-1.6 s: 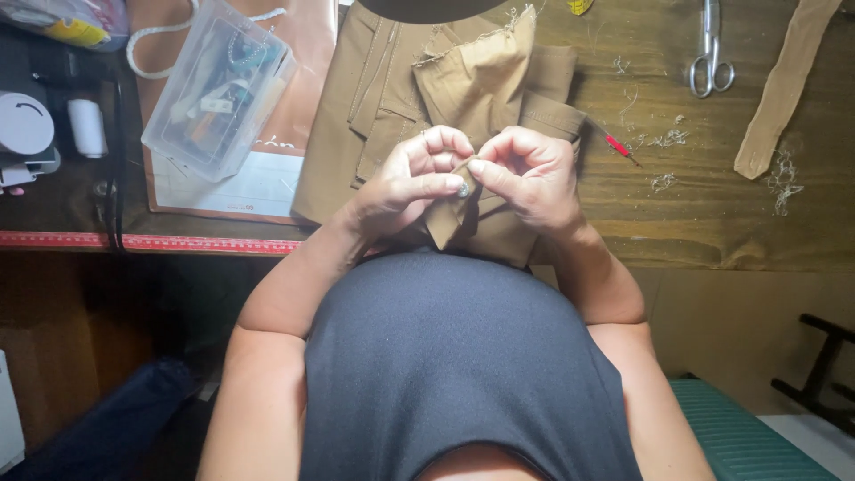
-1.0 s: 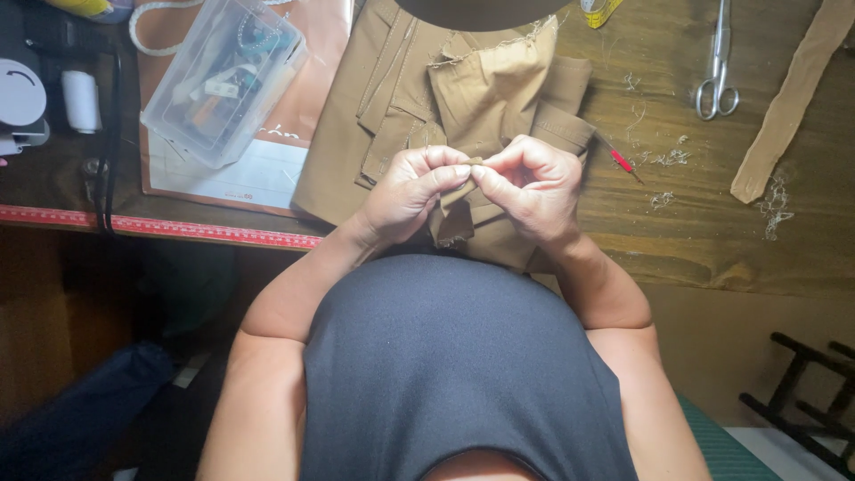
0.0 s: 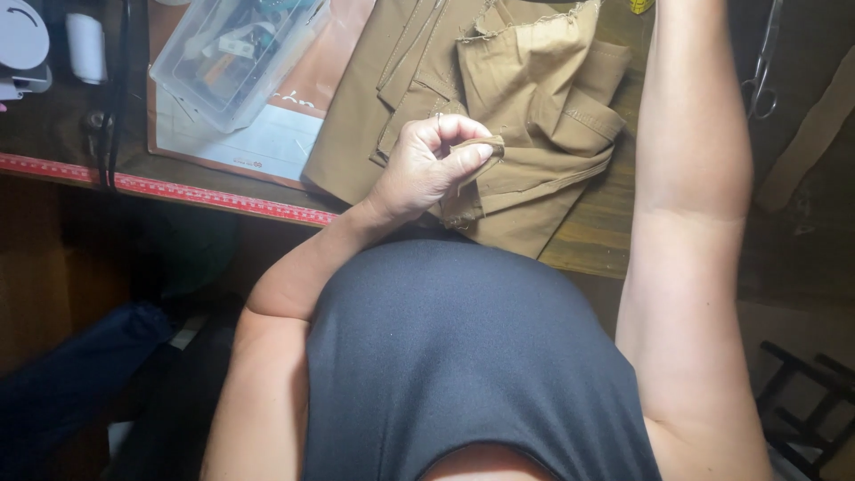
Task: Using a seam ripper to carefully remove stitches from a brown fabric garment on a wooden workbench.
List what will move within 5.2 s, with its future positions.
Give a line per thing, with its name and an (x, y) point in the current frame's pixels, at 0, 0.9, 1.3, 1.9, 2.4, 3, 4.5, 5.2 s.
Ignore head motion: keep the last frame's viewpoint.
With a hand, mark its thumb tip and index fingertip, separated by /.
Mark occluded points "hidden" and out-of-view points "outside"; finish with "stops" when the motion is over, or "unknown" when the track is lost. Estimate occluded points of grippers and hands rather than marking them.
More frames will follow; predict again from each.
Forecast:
blue-headed sewing pin: hidden hidden hidden (512, 177) (508, 199) (510, 202) (515, 180) (515, 187)
left hand: (496, 151)/(499, 140) (500, 161)/(499, 157) (501, 166)/(500, 163) (498, 174)/(501, 175) (501, 181)/(509, 165) (490, 248)/(492, 147) (503, 186)/(489, 168) (501, 201)/(490, 172)
right hand: (577, 60)/(589, 80) (549, 163)/(546, 165) (512, 198)/(522, 195) (524, 188)/(528, 186) (495, 207)/(511, 212) (496, 219)/(511, 224) (520, 193)/(528, 196) (539, 170)/(542, 174)

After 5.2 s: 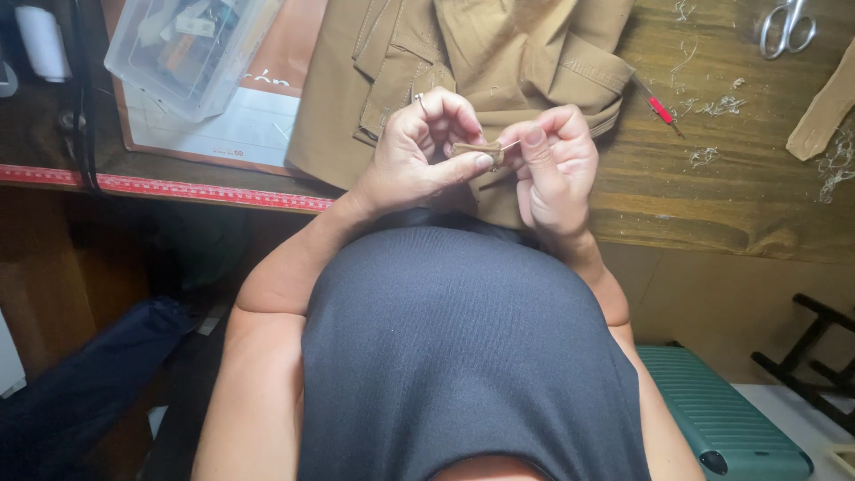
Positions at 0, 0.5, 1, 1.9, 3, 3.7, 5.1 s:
brown fabric garment: (481, 91) (479, 94) (480, 90) (476, 93) (476, 90) (472, 121) (494, 91)
blue-headed sewing pin: (509, 146) (505, 146) (503, 146) (500, 145) (501, 155) (293, 3) hidden
left hand: (492, 163)/(477, 131) (494, 163)/(485, 145) (488, 154)/(481, 136) (501, 160)/(498, 143) (473, 184)/(477, 148) (286, 22)/(302, 53) (550, 134)/(560, 115)
right hand: (534, 124)/(538, 129) (539, 130)/(533, 136) (526, 124)/(519, 136) (530, 123)/(531, 135) (482, 150)/(473, 152) (543, 205)/(546, 200) (574, 136)/(613, 119)

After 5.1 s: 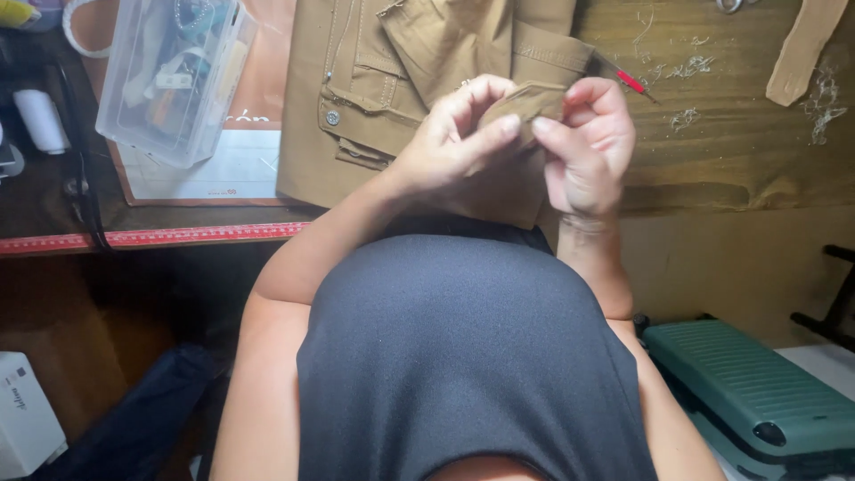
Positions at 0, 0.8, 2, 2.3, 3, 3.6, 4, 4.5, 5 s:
brown fabric garment: (454, 94) (446, 108) (458, 112) (451, 112) (457, 96) (447, 100) (447, 96) (448, 93) (457, 96)
loose beige thread: (398, 148) (398, 148) (398, 148) (431, 154) (527, 170) (526, 144) (560, 139) (569, 121) (565, 111)
left hand: (512, 124)/(520, 104) (455, 163)/(408, 123) (404, 175)/(396, 147) (477, 163)/(490, 138) (490, 101)/(478, 117) (502, 125)/(501, 126) (501, 171)/(524, 107) (506, 169)/(522, 106) (513, 123)/(536, 95)
right hand: (539, 123)/(573, 100) (489, 93)/(491, 67) (590, 140)/(588, 133) (483, 161)/(502, 149) (551, 162)/(556, 168) (521, 151)/(521, 158) (579, 147)/(564, 160) (584, 137)/(571, 158) (566, 124)/(555, 145)

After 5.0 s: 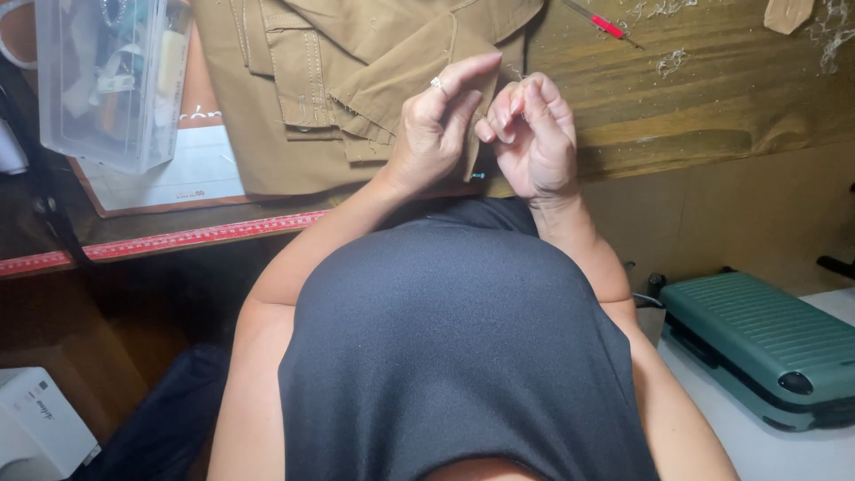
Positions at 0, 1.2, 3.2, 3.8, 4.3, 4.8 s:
brown fabric garment: (407, 69) (399, 69) (388, 64) (399, 60) stops
red seam ripper: (607, 25) (607, 25) (540, 27) (517, 36) (508, 39) (503, 42)
left hand: (473, 92)/(492, 58) (471, 106)/(471, 44) (453, 15)/(466, 11) (465, 45)/outside (467, 53)/(472, 1) (477, 52)/outside
right hand: (528, 86)/(518, 112) (609, 39)/(640, 21) (551, 16)/(556, 20) (526, 26)/(534, 34) (522, 23)/(524, 30) (529, 29)/(526, 27)

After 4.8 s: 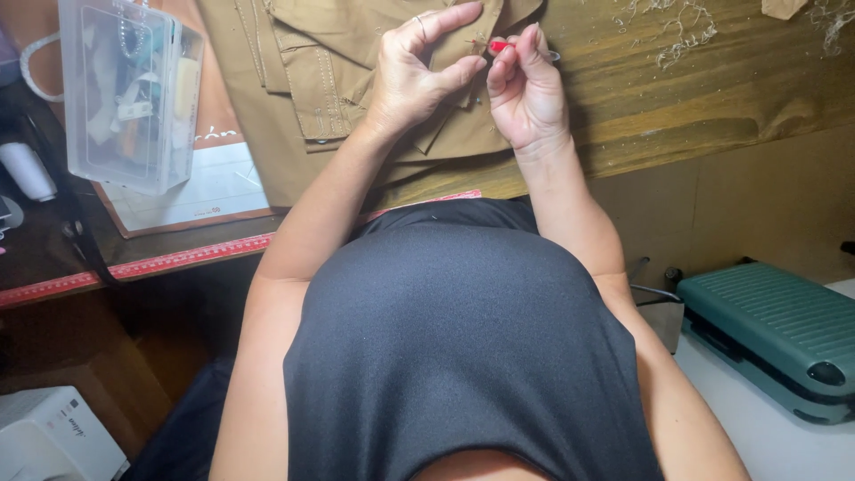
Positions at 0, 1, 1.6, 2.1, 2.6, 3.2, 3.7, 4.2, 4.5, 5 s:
brown fabric garment: (407, 67) (398, 64) (402, 62) (403, 60) (400, 57) (402, 59) (398, 50) (392, 52) (400, 58) (404, 78)
red seam ripper: (505, 48) (492, 75) (509, 76) (500, 75) (516, 65) (601, 19) stops
left hand: (480, 59)/(476, 6) (480, 65)/(451, 10) (483, 70)/(480, 28) (483, 73)/(480, 26) (479, 72)/(481, 31) (457, 50)/(479, 24) (454, 50)/(477, 33) (462, 71)/(482, 59) (466, 98)/(489, 43) (451, 97)/(481, 34)
right hand: (530, 33)/(526, 31) (503, 72)/(503, 72) (521, 80)/(525, 80) (513, 80)/(518, 80) (533, 78)/(533, 72) (541, 51)/(563, 30) (477, 49)/(486, 58) (496, 61)/(507, 67) (497, 73)/(506, 82) (544, 56)/(564, 51)

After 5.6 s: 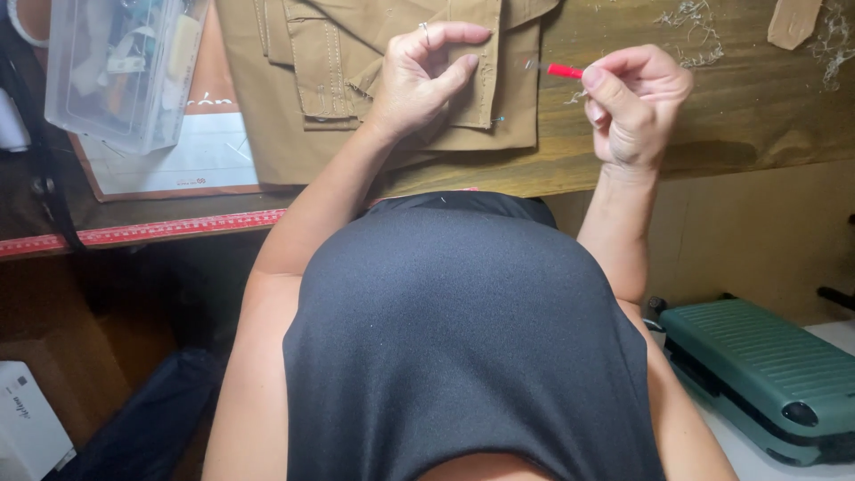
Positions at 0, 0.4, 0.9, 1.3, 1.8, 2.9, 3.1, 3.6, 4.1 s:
red seam ripper: (566, 72) (538, 51) (539, 52) (544, 59) (527, 73) (593, 85) stops
left hand: (474, 59)/(484, 34) (482, 64)/(487, 25) (482, 66)/(488, 28) (482, 69)/(485, 24) (476, 71)/(487, 23) (476, 75)/(478, 16) (476, 73)/(479, 13) (471, 74)/(480, 13) (473, 80)/(482, 13)
right hand: (588, 66)/(598, 66) (574, 38)/(565, 41) (571, 43)/(560, 45) (576, 50)/(561, 53) (558, 66)/(552, 66) (470, 90)/(477, 79) (483, 82)/(491, 86) (642, 46)/(669, 44) (479, 65)/(494, 48)

